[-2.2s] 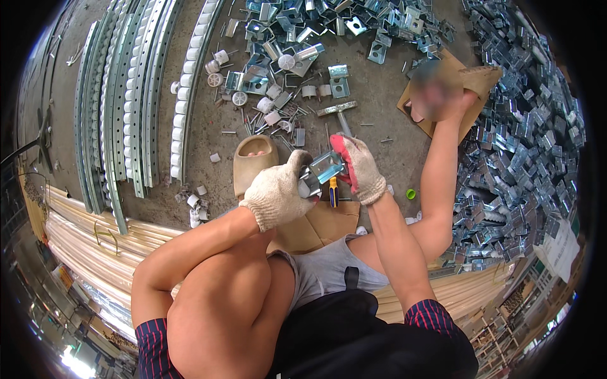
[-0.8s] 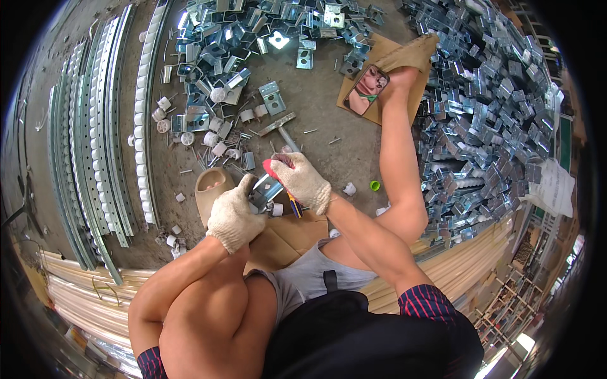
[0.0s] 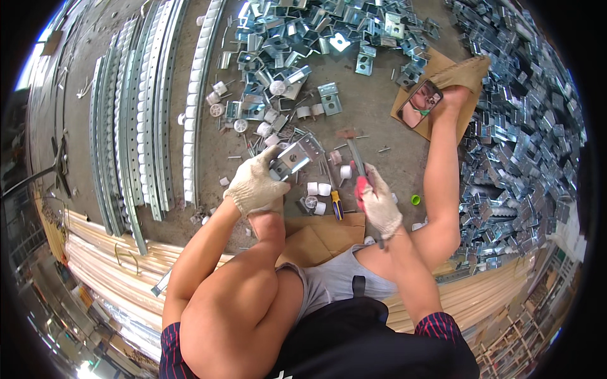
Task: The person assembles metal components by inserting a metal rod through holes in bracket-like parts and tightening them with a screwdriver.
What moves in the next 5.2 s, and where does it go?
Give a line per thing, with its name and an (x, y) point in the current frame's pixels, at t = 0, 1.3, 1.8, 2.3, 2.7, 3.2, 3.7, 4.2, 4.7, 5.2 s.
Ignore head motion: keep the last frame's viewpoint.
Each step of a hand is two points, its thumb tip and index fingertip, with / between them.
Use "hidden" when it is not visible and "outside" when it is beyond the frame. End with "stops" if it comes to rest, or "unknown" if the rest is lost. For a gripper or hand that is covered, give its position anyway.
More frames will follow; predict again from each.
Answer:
metal roller track with white wheels: (223, 216) (211, 234) (208, 234) (207, 234) (209, 234) (207, 236) (202, 240) (207, 238) (200, 241) (212, 239)
zinc-plated end bracket: (302, 153) (307, 156) (299, 164) (294, 163) (296, 162) (301, 164) (284, 171) (289, 177) (300, 169) hidden
hammer with grey metal handle: (359, 166) (398, 148) (410, 158) (339, 200) (339, 192) (416, 160) (343, 181) (331, 191) (345, 149) (326, 164)
left hand: (286, 185)/(274, 147) (294, 184)/(289, 159) (289, 188)/(275, 155) (284, 185)/(277, 163) (290, 192)/(272, 166) (290, 189)/(276, 174) (283, 196)/(265, 164) (295, 195)/(279, 168) (297, 194)/(281, 167) (183, 250)/(175, 260)
right hand: (359, 185)/(352, 170) (393, 173)/(393, 148) (380, 176)/(388, 153) (348, 211)/(339, 192) (348, 214)/(341, 190) (406, 174)/(389, 180) (352, 194)/(350, 190) (346, 203)/(341, 197) (341, 171)/(351, 141) (290, 194)/(274, 173)

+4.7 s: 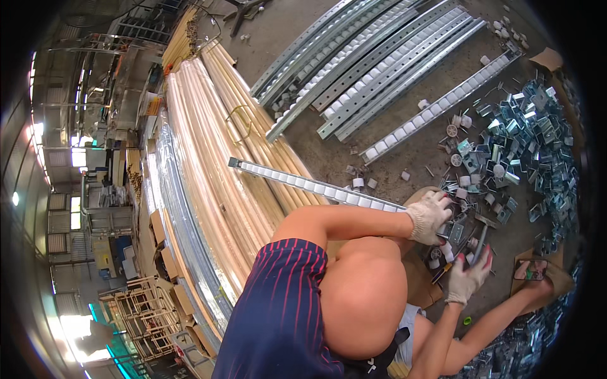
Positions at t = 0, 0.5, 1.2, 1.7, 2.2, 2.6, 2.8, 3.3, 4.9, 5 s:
metal roller track with white wheels: (340, 194) (337, 199) (392, 212) hidden hidden hidden hidden hidden hidden hidden
left hand: (438, 243)/(446, 215) (308, 182)/(291, 180) (458, 202)/(445, 141) (415, 308)/(457, 250) (437, 259)/(468, 225) (457, 244)/(489, 203) (444, 237)/(475, 192) (386, 195)/(402, 156) (370, 113)/(361, 95) (353, 128)/(344, 110)
right hand: (464, 256)/(488, 246) (428, 236)/(433, 212) (432, 261)/(441, 243) (511, 323)/(527, 323) unknown

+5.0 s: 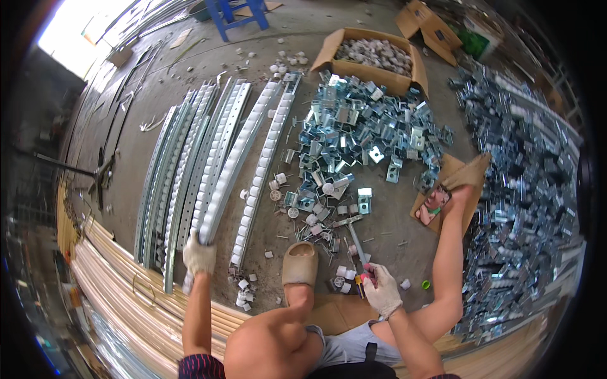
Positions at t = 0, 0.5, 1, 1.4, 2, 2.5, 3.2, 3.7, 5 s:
hammer with grey metal handle: (359, 250) (359, 250) (359, 250) (359, 250) (359, 250) (359, 250) (359, 250) (359, 250) (352, 237)
metal roller track with white wheels: (226, 175) (278, 266) (277, 289) (279, 299) (278, 300) (279, 302) (276, 301) (282, 300) (285, 295)
zinc-plated end bracket: (364, 201) (364, 201) (364, 201) (364, 201) (355, 245) (334, 251) (325, 255) (323, 258) (319, 248)
left hand: (211, 245)/(197, 235) (240, 341)/(232, 332) (280, 330)/(281, 320) (323, 265)/(316, 259) (322, 272)/(311, 258) (320, 280)/(307, 261) (321, 281)/(310, 263) (318, 282)/(313, 261) (313, 277)/(306, 254)
right hand: (364, 277)/(367, 267) (315, 207)/(304, 212) (294, 255)/(292, 251) (363, 209)/(366, 192) (355, 243)/(362, 230) (333, 240)/(335, 244) (321, 234)/(316, 239) (320, 238)/(315, 237) (338, 234)/(345, 233)

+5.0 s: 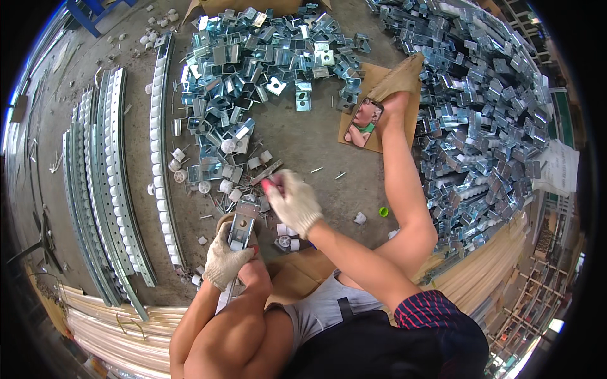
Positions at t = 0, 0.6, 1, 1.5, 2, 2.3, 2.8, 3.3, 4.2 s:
hammer with grey metal handle: (279, 189) (313, 201) (297, 205) (298, 203) (298, 202) (315, 179) (304, 193) stops
metal roller track with white wheels: (228, 289) (231, 293) (225, 300) (225, 297) (229, 296) (234, 290) (235, 271) (225, 275) (191, 237)
zinc-plated end bracket: (246, 216) (252, 214) (253, 209) (256, 200) (257, 206) (261, 208) (251, 202) (248, 210) hidden
left hand: (255, 250)/(238, 225) (257, 243)/(241, 225) (255, 236)/(238, 215) (261, 230)/(240, 208) (265, 228)/(241, 207) (266, 230)/(245, 208) (245, 303)/(235, 288) (230, 307)/(222, 296) (206, 270)/(192, 258)
right hand: (263, 191)/(271, 186) (325, 214)/(322, 208) (320, 202)/(319, 203) (321, 194)/(319, 189) (321, 202)/(317, 198) (323, 192)/(325, 181) (248, 212)/(253, 191) (245, 227)/(245, 211) (288, 214)/(283, 211)

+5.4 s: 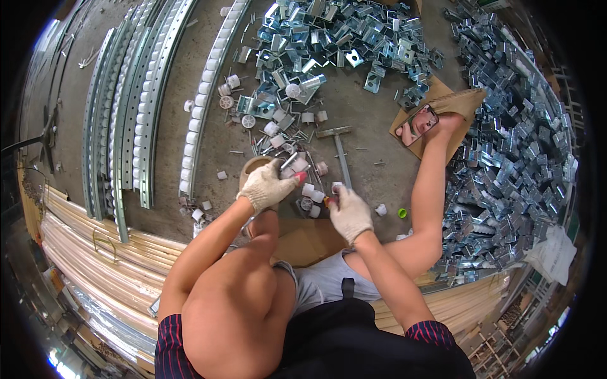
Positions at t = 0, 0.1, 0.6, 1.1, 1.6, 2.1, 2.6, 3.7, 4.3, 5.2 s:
metal roller track with white wheels: (249, 223) (252, 216) (285, 167) (294, 164) (290, 168) (291, 168) (287, 168) (291, 179) stops
yellow and black screwdriver: (327, 201) (328, 201) (342, 217) (331, 194) (315, 179) (311, 204) (313, 210) (331, 205) (331, 209) (304, 210)
small white plastic roller: (300, 164) (298, 160) (296, 163) (303, 162) (301, 163) (300, 163) hidden (141, 224) stops
left hand: (302, 177)/(281, 165) (300, 175)/(280, 165) (300, 181)/(277, 169) (304, 178)/(284, 164) (304, 179)/(282, 170) (297, 177)/(286, 167) (297, 180)/(283, 166) (301, 196)/(287, 170) (303, 196)/(287, 171) (298, 190)/(289, 176)
right hand: (329, 199)/(335, 185) (325, 210)/(333, 189) (344, 219)/(341, 202) (349, 213)/(341, 195) (338, 204)/(337, 196) (305, 213)/(308, 200) (304, 224)/(315, 198) (345, 221)/(342, 213) (340, 220)/(340, 218) (303, 224)/(300, 209)

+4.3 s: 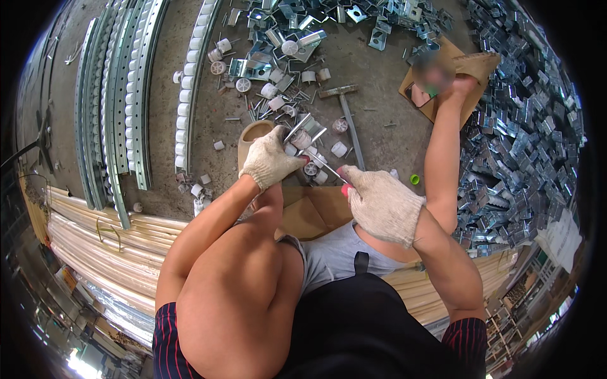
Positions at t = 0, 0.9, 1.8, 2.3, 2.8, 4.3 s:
metal roller track with white wheels: (293, 145) (295, 145) (243, 203) (240, 199) (245, 195) (241, 198)
yellow and black screwdriver: (338, 175) (307, 177) (305, 161) (285, 182) (286, 179) (312, 169)
left hand: (306, 162)/(288, 136) (301, 156)/(290, 142) (298, 156)/(288, 138) (297, 158)/(290, 137) stops
right hand: (349, 188)/(348, 186) (307, 193)/(304, 177) (296, 167)/(297, 175) (283, 187)/(293, 166) (277, 189)/(288, 167) (310, 178)/(320, 149)

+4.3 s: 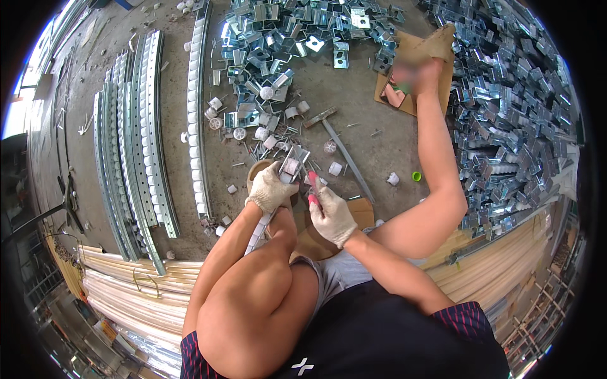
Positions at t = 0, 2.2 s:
yellow and black screwdriver: (312, 191) (372, 172)
right hand: (314, 200)/(315, 172) (366, 169)/(372, 151)

